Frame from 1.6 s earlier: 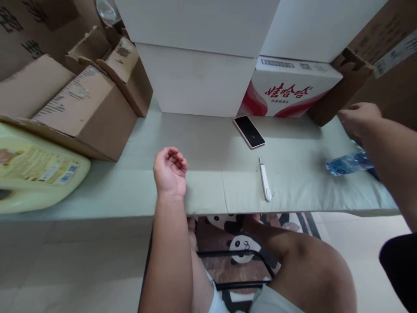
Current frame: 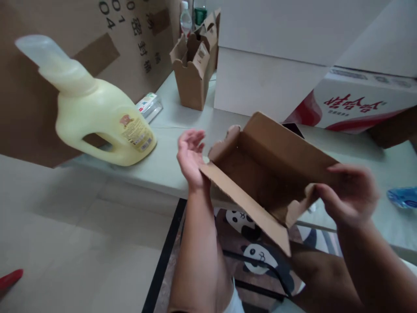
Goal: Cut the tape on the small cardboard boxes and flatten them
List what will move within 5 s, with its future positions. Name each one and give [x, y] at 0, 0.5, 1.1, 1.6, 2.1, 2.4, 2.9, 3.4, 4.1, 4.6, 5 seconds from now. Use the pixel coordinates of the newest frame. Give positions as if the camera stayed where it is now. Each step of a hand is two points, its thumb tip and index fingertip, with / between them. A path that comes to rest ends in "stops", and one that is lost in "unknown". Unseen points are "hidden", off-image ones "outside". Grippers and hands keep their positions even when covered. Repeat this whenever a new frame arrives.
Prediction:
small brown cardboard box with yellowish tape: [267, 178] [338, 190] [299, 156] [337, 154] [328, 169] [310, 179] [288, 178] [294, 180] [295, 182] [286, 178] [286, 177]
white utility knife: [317, 179] [317, 179] [317, 179] [317, 179] [317, 179] [317, 179] [313, 184] outside outside outside [333, 181]
left hand: [179, 142]/[196, 141] [286, 150]/[275, 137] [250, 146]/[252, 139] [279, 160]/[270, 169] [283, 190]/[273, 195] [274, 150]/[258, 136] [279, 156]/[262, 140] [284, 156]/[265, 142] [284, 158]/[266, 142] [272, 151]/[257, 137] [273, 146]/[265, 143]
right hand: [307, 179]/[325, 166] [376, 215]/[338, 198] [339, 187]/[310, 181] [348, 210]/[352, 174] [355, 203]/[343, 189] [351, 213]/[331, 194] [318, 196]/[309, 180] [408, 259]/[407, 250] [389, 245]/[379, 247] [399, 210]/[377, 200] [314, 194]/[314, 180]

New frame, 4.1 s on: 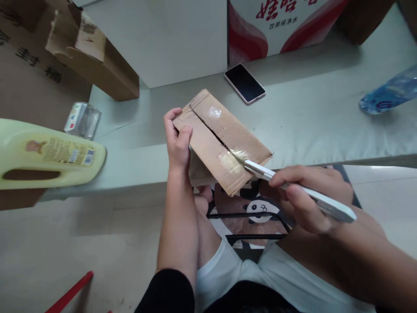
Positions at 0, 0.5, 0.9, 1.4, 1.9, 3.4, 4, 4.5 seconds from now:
small brown cardboard box with yellowish tape: [220, 143] [218, 141] [213, 141] [216, 143] [219, 133] [257, 161] [270, 221] [241, 181]
white utility knife: [300, 190] [344, 140] [269, 124] [282, 127] stops
left hand: [188, 124]/[179, 112] [180, 121]/[171, 110] [173, 116]/[174, 114] [178, 127]/[181, 129] [154, 123]/[171, 126] [202, 212]/[200, 195] unknown
right hand: [277, 182]/[266, 189] [313, 134]/[297, 131] [261, 144]/[264, 128] [248, 155]/[242, 164] unknown

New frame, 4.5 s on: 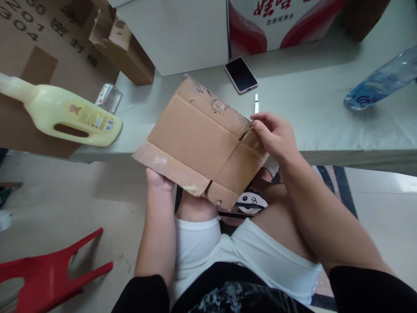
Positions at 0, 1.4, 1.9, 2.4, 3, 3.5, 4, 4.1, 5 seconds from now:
small brown cardboard box with yellowish tape: [202, 143] hidden outside outside stops
small brown cardboard box with clear tape: [124, 48] [124, 48] [124, 48] [124, 48] [124, 48] [124, 48] [124, 48] [124, 48] [132, 69]
left hand: [156, 144]/[172, 140] [163, 132]/[175, 128] [168, 130]/[178, 131] [169, 131]/[178, 132] [159, 131]/[170, 133] [152, 134]/[164, 136] [146, 105]/[156, 110] [143, 107]/[151, 111] [107, 123]/[113, 124]

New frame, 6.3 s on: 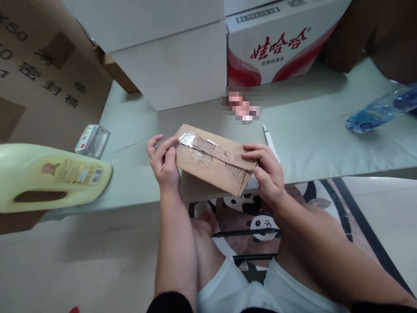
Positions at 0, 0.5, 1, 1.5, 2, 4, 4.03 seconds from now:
small brown cardboard box with clear tape: [215, 161] [198, 144] [235, 130] [214, 162] stops
white utility knife: [270, 143] [270, 143] [270, 143] [270, 143] [272, 152] [293, 152] [288, 155]
left hand: [173, 147]/[172, 139] [149, 151]/[151, 144] [208, 157]/[213, 173] [180, 148]/[175, 139] [181, 149]/[181, 143] [169, 149]/[176, 139] [168, 149]/[176, 139]
right hand: [254, 167]/[243, 161] [243, 157]/[233, 155] [257, 162]/[254, 136] [248, 161]/[240, 156] [270, 157]/[263, 146] [301, 161]/[288, 148] [292, 167]/[283, 150]

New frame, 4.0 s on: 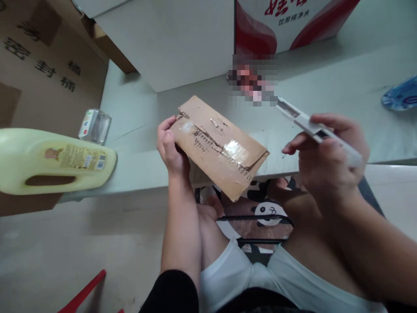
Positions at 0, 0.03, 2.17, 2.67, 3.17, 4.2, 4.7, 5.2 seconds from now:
small brown cardboard box with clear tape: [218, 148] [218, 148] [191, 157] [231, 128] [222, 124] [221, 125] [222, 140] [211, 128]
white utility knife: [316, 130] [309, 135] [249, 136] hidden hidden hidden hidden hidden
right hand: [325, 142]/[309, 126] [312, 149]/[302, 129] [252, 161]/[238, 160] [264, 160]/[269, 123] [258, 148]/[284, 114] [277, 136]/[272, 124] [293, 137]/[277, 141] [279, 134]/[276, 122]

